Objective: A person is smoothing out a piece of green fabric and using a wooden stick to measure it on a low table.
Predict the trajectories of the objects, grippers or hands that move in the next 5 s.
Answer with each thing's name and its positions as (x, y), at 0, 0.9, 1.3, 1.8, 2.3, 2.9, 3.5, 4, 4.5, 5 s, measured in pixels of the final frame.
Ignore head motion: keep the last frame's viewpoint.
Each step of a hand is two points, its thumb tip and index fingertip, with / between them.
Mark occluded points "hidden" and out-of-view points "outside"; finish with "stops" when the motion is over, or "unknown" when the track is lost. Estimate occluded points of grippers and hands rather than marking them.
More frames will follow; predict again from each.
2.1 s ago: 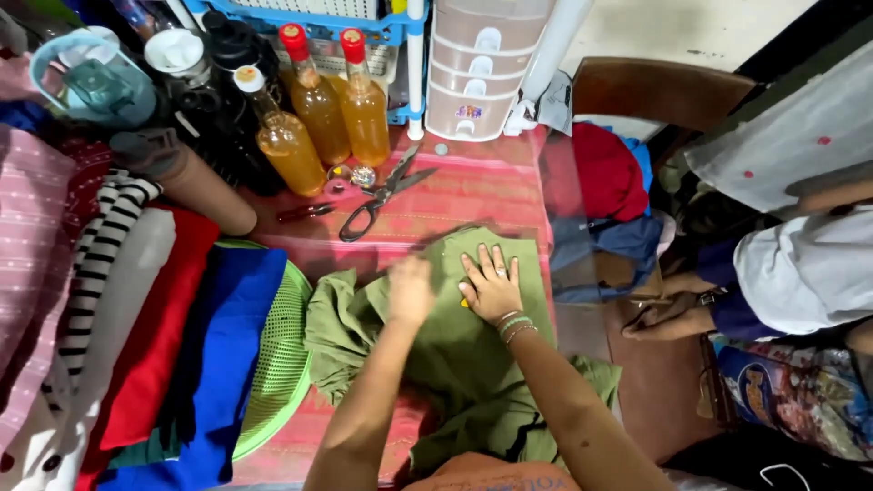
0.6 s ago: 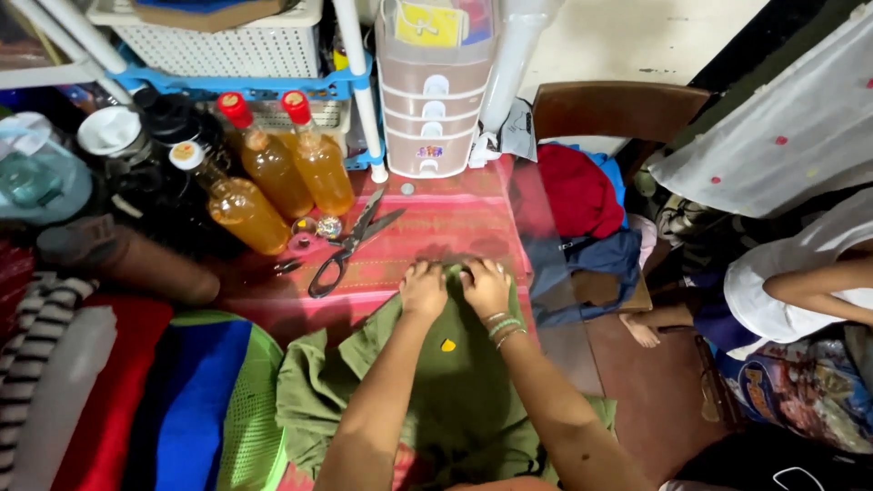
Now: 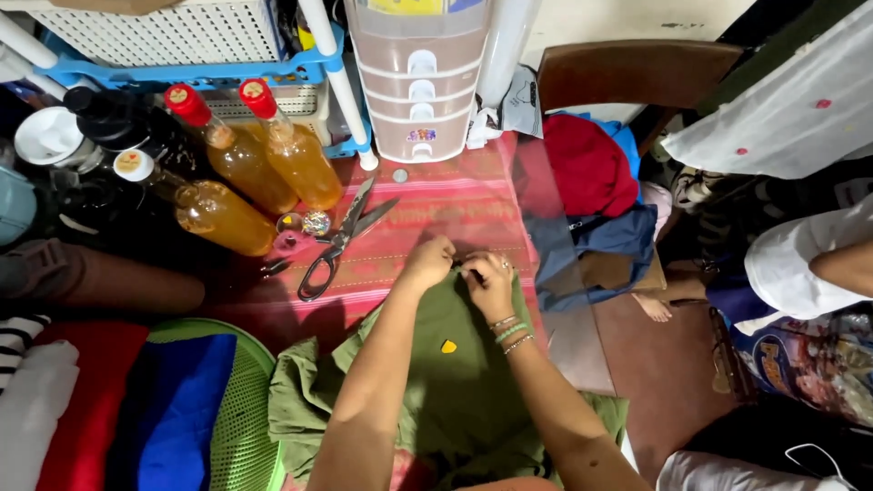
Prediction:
olive green garment: (443, 379) (445, 380) (446, 379) (449, 377) (448, 379) (448, 379) (449, 388) (445, 357) (443, 359) (436, 387)
left hand: (449, 259)/(452, 253) (454, 267)/(448, 251) (450, 264)/(445, 255) (487, 318)/(494, 288) (482, 309)/(491, 277) (452, 349)/(440, 317) (423, 398)/(404, 362) (413, 362)/(393, 325) (474, 488)/(467, 455) outside
right hand: (460, 270)/(462, 269) (506, 285)/(511, 274) (506, 273)/(512, 263) (497, 294)/(500, 287) (478, 310)/(499, 273) (481, 308)/(501, 273) (483, 369)/(492, 332) (473, 340)/(483, 303) (470, 328)/(481, 294) (469, 326)/(481, 293)

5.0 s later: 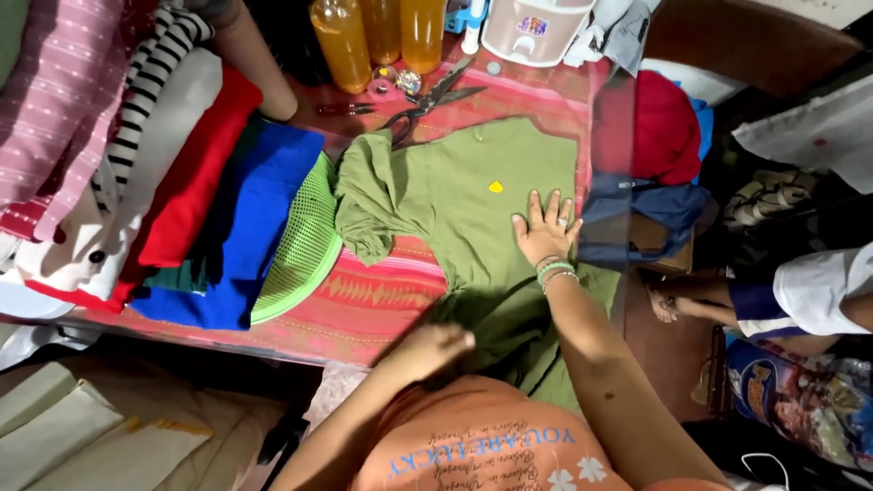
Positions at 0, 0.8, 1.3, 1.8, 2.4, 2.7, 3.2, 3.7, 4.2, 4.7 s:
left hand: (470, 341)/(462, 343) (453, 259)/(449, 262) (438, 263)/(437, 264) (449, 268)/(435, 261) (445, 277)/(433, 262) (416, 246)/(416, 237) (418, 235)/(424, 228) stops
right hand: (515, 214)/(533, 193) (512, 217)/(531, 194) (513, 217)/(532, 194) (512, 217)/(531, 194) (450, 261)/(446, 239) (444, 267)/(441, 241) stops

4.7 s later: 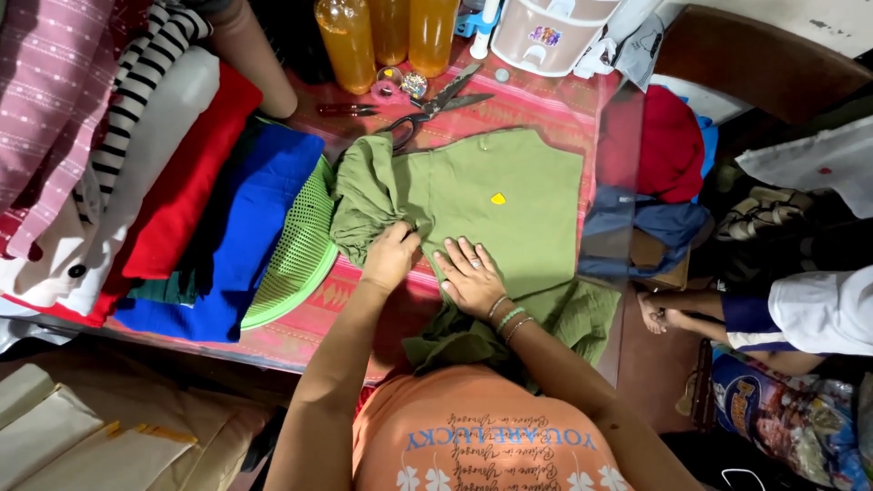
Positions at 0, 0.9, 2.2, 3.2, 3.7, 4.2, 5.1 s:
olive green garment: (482, 241) (482, 242) (484, 242) (482, 240) (479, 240) (476, 242) (468, 230)
left hand: (414, 244)/(418, 240) (429, 244)/(419, 241) (442, 309)/(426, 250) (430, 280)/(424, 241) (423, 250)/(418, 250) (417, 261)/(418, 245) (410, 246)/(413, 225)
right hand: (443, 285)/(434, 252) (447, 279)/(439, 257) (457, 316)/(463, 300) (454, 312)/(449, 295) (453, 317)/(445, 298) (444, 311)/(438, 297) (430, 90)/(425, 82)

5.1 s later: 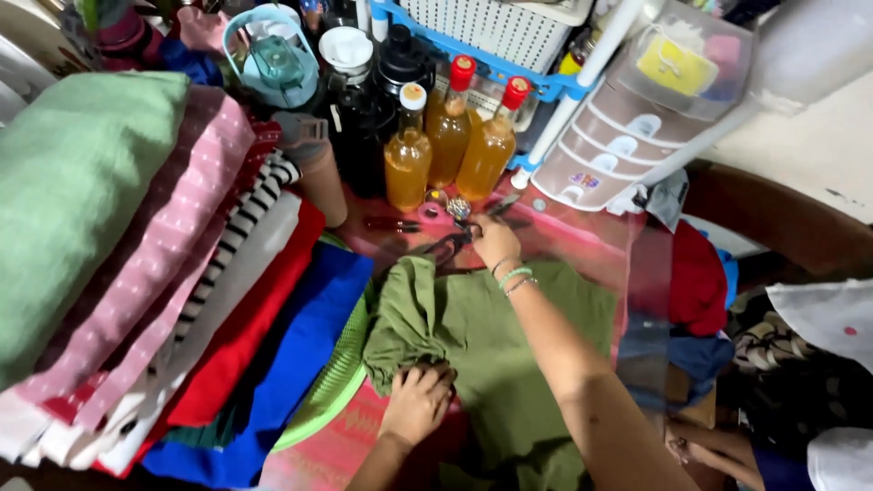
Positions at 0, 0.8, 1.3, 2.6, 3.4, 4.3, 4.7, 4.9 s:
left hand: (448, 393)/(453, 369) (448, 395)/(451, 369) (446, 389)/(451, 364) (453, 398)/(456, 383) (452, 406)/(461, 391) (447, 402)/(454, 386) stops
right hand: (476, 228)/(470, 219) (460, 201)/(462, 198) (475, 217)/(477, 206) (471, 403)/(480, 399) (470, 400)/(474, 396) (469, 394)/(472, 392) (465, 391)/(471, 389) (464, 388)/(470, 387)

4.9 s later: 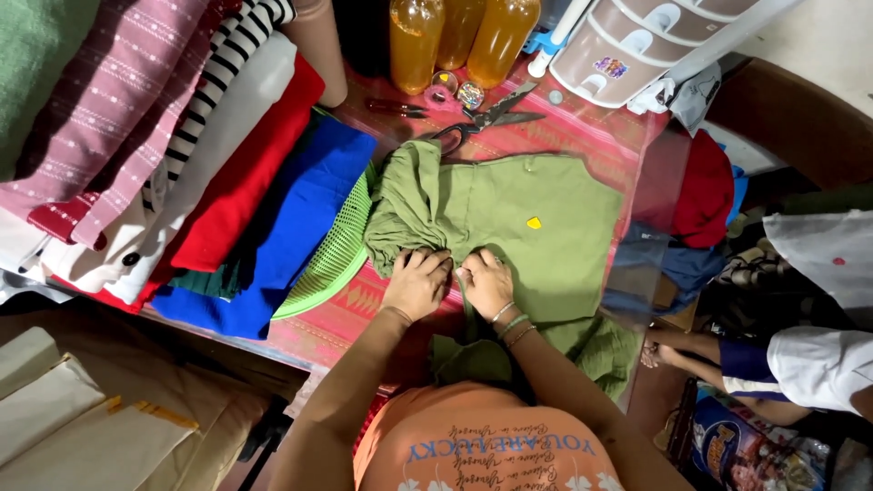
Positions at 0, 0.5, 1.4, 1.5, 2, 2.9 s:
left hand: (445, 278)/(452, 262) (450, 277)/(456, 258) (473, 264)/(482, 243) (473, 266)/(476, 231) (476, 279)/(463, 250) (481, 219)/(476, 184)
right hand: (459, 271)/(465, 270) (459, 289)/(456, 271) (595, 323)/(612, 306) (545, 291)/(560, 269) (527, 295)/(541, 263) (535, 279)/(550, 246)

